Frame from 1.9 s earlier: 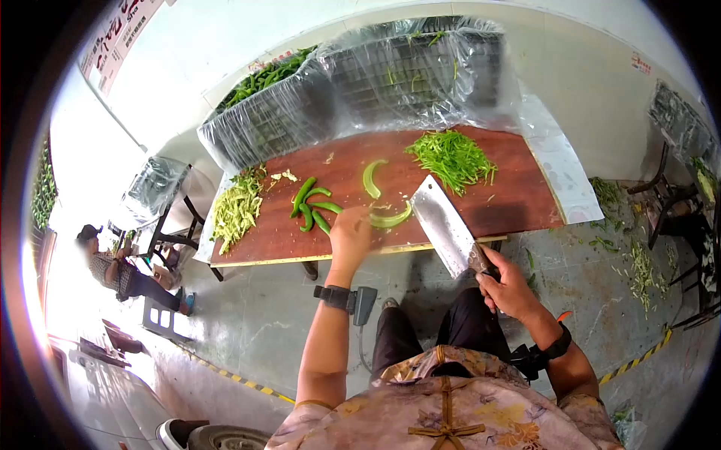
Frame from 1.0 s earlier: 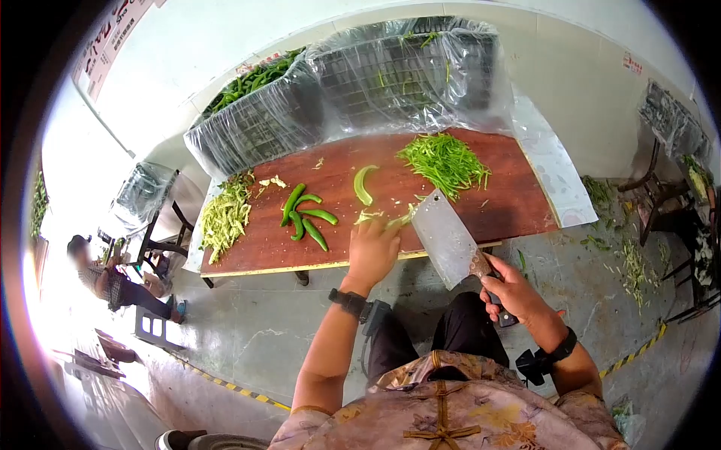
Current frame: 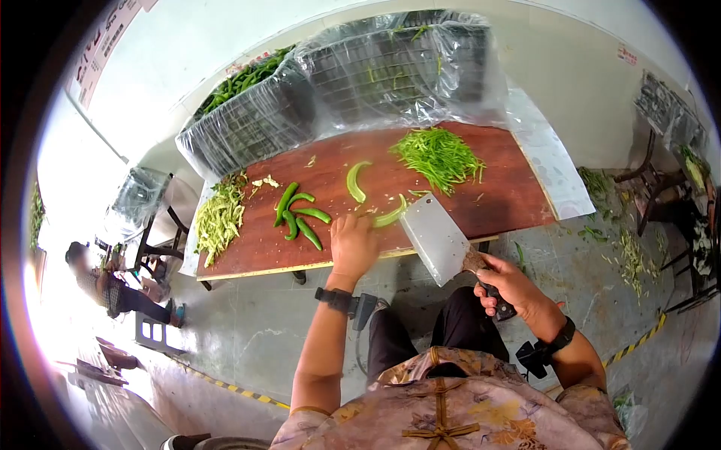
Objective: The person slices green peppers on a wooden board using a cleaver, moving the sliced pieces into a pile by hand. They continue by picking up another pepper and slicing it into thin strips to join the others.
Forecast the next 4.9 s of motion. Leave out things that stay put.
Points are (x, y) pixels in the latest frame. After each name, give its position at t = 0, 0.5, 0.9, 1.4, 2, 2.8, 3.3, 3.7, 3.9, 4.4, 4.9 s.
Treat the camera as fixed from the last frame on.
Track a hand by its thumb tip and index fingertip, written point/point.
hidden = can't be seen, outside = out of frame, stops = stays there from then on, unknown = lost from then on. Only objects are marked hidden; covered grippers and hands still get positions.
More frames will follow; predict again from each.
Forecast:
steel cleaver with dark handle: (439, 242) (436, 252) (425, 247) (424, 244) (410, 231) (457, 215) (471, 228) (458, 236) (447, 227) (379, 243) (273, 229)
curved green pepper half: (389, 218) (393, 217) (386, 209) (384, 210) (374, 204) (356, 187) (346, 170) stops
pale pepper pith scraps: (363, 210) (363, 210) (363, 210) (363, 210) (363, 210) (363, 210) (363, 210) hidden hidden hidden (243, 214)
left hand: (371, 229)/(371, 220) (381, 236)/(384, 229) (382, 239)/(387, 227) (378, 240)/(386, 229) (378, 242)/(384, 232) (360, 201)/(355, 197) (422, 205)/(424, 192) (371, 210)/(371, 195) (369, 211)/(365, 197) (364, 212)/(357, 195) (274, 235)/(266, 209)
right hand: (478, 270)/(467, 255) (477, 277)/(465, 267) (462, 272)/(450, 262) (457, 267)/(448, 264) (443, 249)/(432, 243) (481, 258)/(478, 229) (497, 272)/(493, 247) (488, 274)/(481, 252) (467, 266)/(463, 244) (392, 274)/(386, 252) (297, 255)/(291, 236)

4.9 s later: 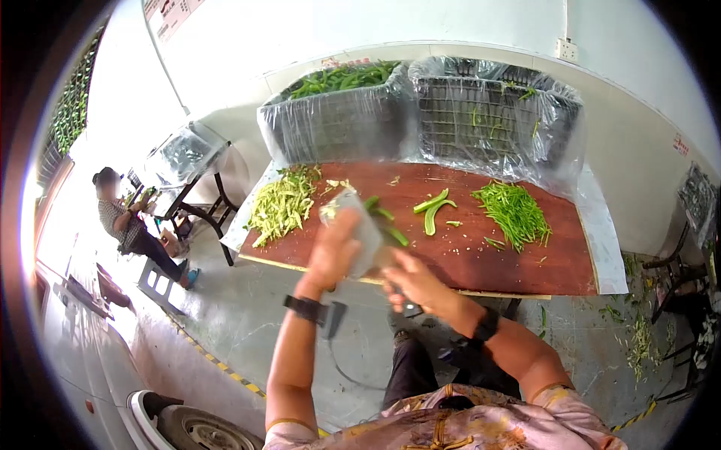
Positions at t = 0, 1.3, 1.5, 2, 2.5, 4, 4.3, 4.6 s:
steel cleaver with dark handle: (363, 236) (493, 237) (493, 236) (500, 286) (500, 290) (491, 287) stops
long green pepper: (397, 235) (400, 241) (432, 248) (466, 267) (467, 266) (465, 265) (463, 264) (458, 264)
left hand: (355, 241)/(353, 214) (402, 243)/(405, 233) (430, 253)/(438, 243) (461, 269)/(471, 258) (456, 275)/(468, 261) (457, 267)/(468, 260) (457, 265)/(461, 261) (449, 259)/(454, 257)
right hand: (383, 269)/(377, 248) (502, 273)/(504, 253) (504, 275)/(506, 255) (513, 325)/(508, 314) (515, 325)/(508, 314) (511, 323)/(502, 315) (509, 325)/(500, 311) (507, 323)/(498, 306)

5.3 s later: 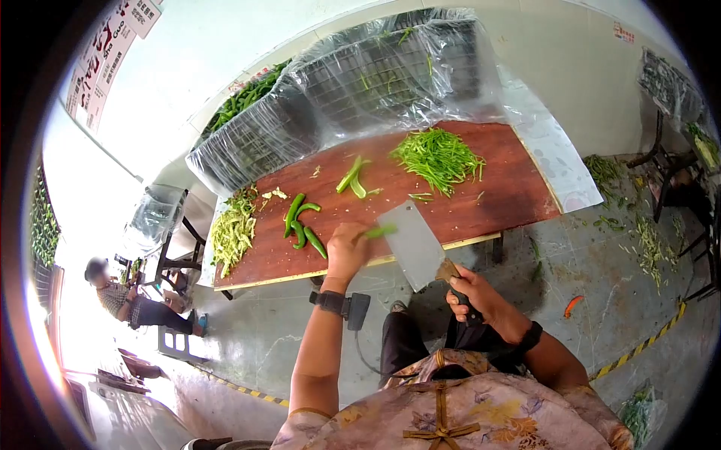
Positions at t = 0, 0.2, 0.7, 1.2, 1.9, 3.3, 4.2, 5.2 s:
steel cleaver with dark handle: (416, 249) (413, 250) (406, 250) (397, 251) (394, 252) (398, 261) (433, 235) (425, 269)
long green pepper: (377, 232) (379, 233) (377, 234) (378, 232) (375, 228) (378, 216) (375, 219) (376, 231)
left hand: (364, 234)/(366, 225) (365, 236)/(369, 228) (356, 237)/(357, 231) (357, 240)/(357, 235) (351, 244)/(350, 241) (369, 231)/(369, 222) (371, 231)/(370, 224) (373, 250)/(372, 238)
right hand: (452, 277)/(440, 271) (448, 280)/(436, 271) (438, 279)/(426, 268) (428, 281)/(417, 268) (427, 282)/(419, 264) (426, 289)/(417, 272) (463, 275)/(460, 251) (469, 296)/(457, 277)

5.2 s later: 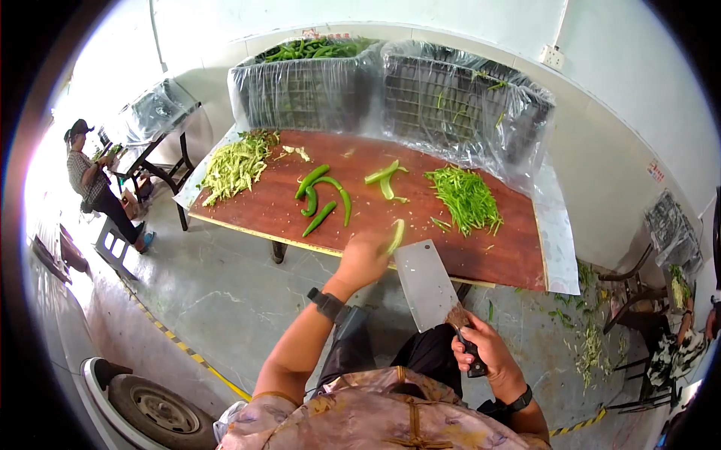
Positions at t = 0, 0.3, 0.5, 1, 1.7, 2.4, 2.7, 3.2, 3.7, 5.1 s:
steel cleaver with dark handle: (429, 289) (424, 293) (424, 292) (419, 288) (425, 282) (420, 279) (419, 279) (416, 276) (408, 261) (467, 241)
long green pepper: (397, 236) (398, 236) (401, 237) (399, 235) (395, 236) (388, 234) (386, 233) (379, 231) (372, 229) (402, 245)
left hand: (386, 252)/(390, 241) (382, 251)/(381, 243) (381, 251)/(382, 240) (379, 251)/(379, 247) (382, 261)/(387, 255) (381, 263)/(383, 257) (380, 262)/(382, 256) (378, 261)/(380, 254) (378, 260)/(378, 255) (395, 244)/(397, 239)
right hand: (462, 327)/(453, 307) (461, 328)/(450, 310) (462, 327)/(449, 312) (453, 323)/(441, 306) (456, 316)/(447, 304) (450, 311)/(439, 299) (449, 312)/(437, 300) (451, 308)/(437, 295) (438, 288)/(428, 278) (470, 299)/(482, 269)

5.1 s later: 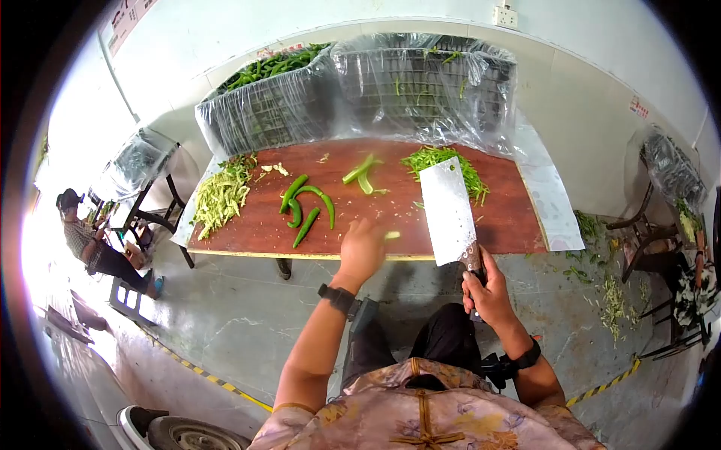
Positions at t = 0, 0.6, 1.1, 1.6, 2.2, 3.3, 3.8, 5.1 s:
steel cleaver with dark handle: (449, 217) (418, 213) (414, 214) (411, 213) (400, 200) (406, 207) (413, 213) (419, 207)
long green pepper: (389, 235) (399, 250) (396, 247) (395, 245) (394, 246) (395, 246) (400, 248) (382, 258)
left hand: (381, 236)/(382, 230) (396, 248)/(394, 241) (395, 244)/(393, 240) (394, 241)/(392, 238) (388, 246)/(388, 236) (388, 247)/(389, 236) (392, 246)/(394, 236) (384, 240)/(381, 232)
right hand: (464, 275)/(471, 242) (435, 269)/(442, 237) (433, 268)/(440, 236) (432, 266)/(438, 236) (423, 250)/(424, 222) (418, 250)/(422, 226) (426, 260)/(430, 236) (417, 254)/(429, 230)

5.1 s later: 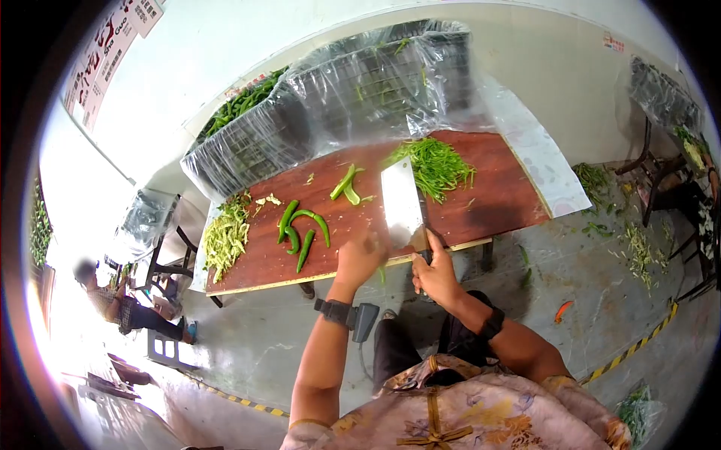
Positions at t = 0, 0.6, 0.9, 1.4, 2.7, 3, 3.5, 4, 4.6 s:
steel cleaver with dark handle: (403, 207) (398, 206) (395, 209) (392, 206) (389, 208) stops
left hand: (379, 246)/(374, 239) (384, 252)/(381, 237) (384, 256)/(379, 237) (384, 254)/(381, 235) (383, 253)/(379, 238) (382, 250)/(379, 237) (383, 238)/(375, 230) (369, 236)/(367, 232) (262, 227)/(246, 213)
right hand: (411, 253)/(420, 227) (405, 254)/(415, 225) (402, 255)/(410, 228) (398, 252)/(407, 226) (393, 240)/(401, 220) (391, 239)/(398, 220) (391, 242)/(406, 214) stops

